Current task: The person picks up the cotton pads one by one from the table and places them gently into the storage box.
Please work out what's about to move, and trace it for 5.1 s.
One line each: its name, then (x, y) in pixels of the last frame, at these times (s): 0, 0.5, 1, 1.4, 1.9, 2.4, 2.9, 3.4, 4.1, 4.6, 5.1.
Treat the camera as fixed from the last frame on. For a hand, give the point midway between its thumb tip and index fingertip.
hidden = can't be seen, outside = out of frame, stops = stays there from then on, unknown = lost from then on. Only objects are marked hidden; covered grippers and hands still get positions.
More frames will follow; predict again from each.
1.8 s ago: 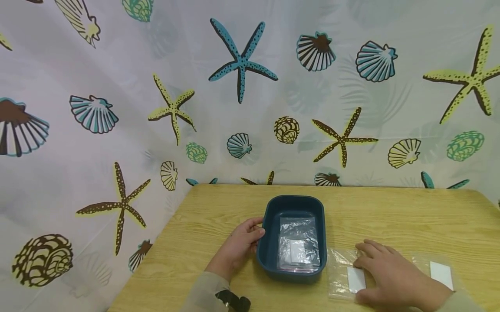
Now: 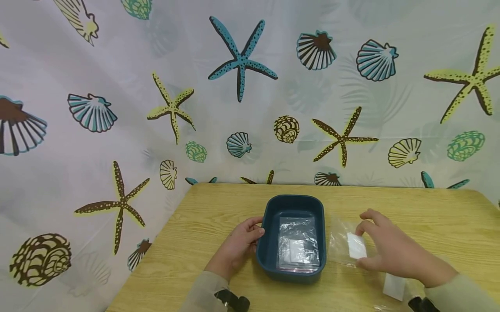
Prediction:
cotton pad in clear plastic bag: (352, 245) (327, 233) (306, 231) (300, 231) (299, 249) stops
cotton pad in clear plastic bag: (392, 286) (392, 286) (392, 286) (392, 286) (392, 286) (392, 286) (392, 286) (392, 286) (392, 286) (388, 282) (386, 276)
right hand: (332, 241) (312, 232) (293, 230) (287, 229) (287, 227) (296, 226) (308, 226) (325, 233) (358, 259) (362, 272) (360, 267)

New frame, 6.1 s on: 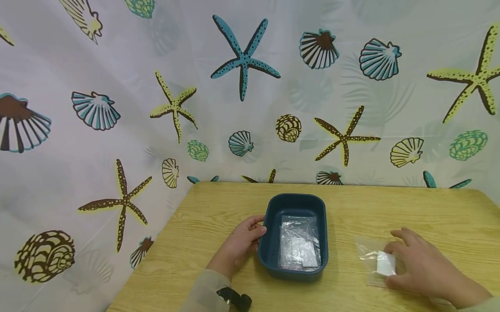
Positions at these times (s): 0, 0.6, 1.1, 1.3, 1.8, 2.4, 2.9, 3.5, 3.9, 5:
cotton pad in clear plastic bag: (381, 263) (365, 250) (349, 240) (340, 236) (317, 231) (294, 227) (295, 234) (296, 245) stops
right hand: (355, 256) (343, 245) (328, 236) (322, 233) (303, 227) (281, 223) (281, 221) (290, 221) (304, 221) (344, 228)

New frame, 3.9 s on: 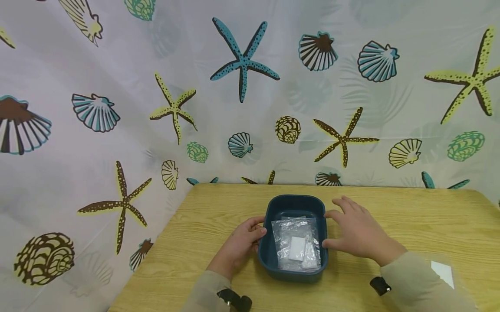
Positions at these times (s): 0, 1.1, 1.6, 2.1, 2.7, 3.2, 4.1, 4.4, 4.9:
cotton pad in clear plastic bag: (443, 273) (443, 273) (443, 273) (443, 273) (439, 276) (438, 272) (439, 268) (439, 268) (419, 253)
right hand: (304, 222) (344, 229) (370, 235) (397, 249) (403, 261) (402, 259) (404, 258) (405, 255) (387, 245)

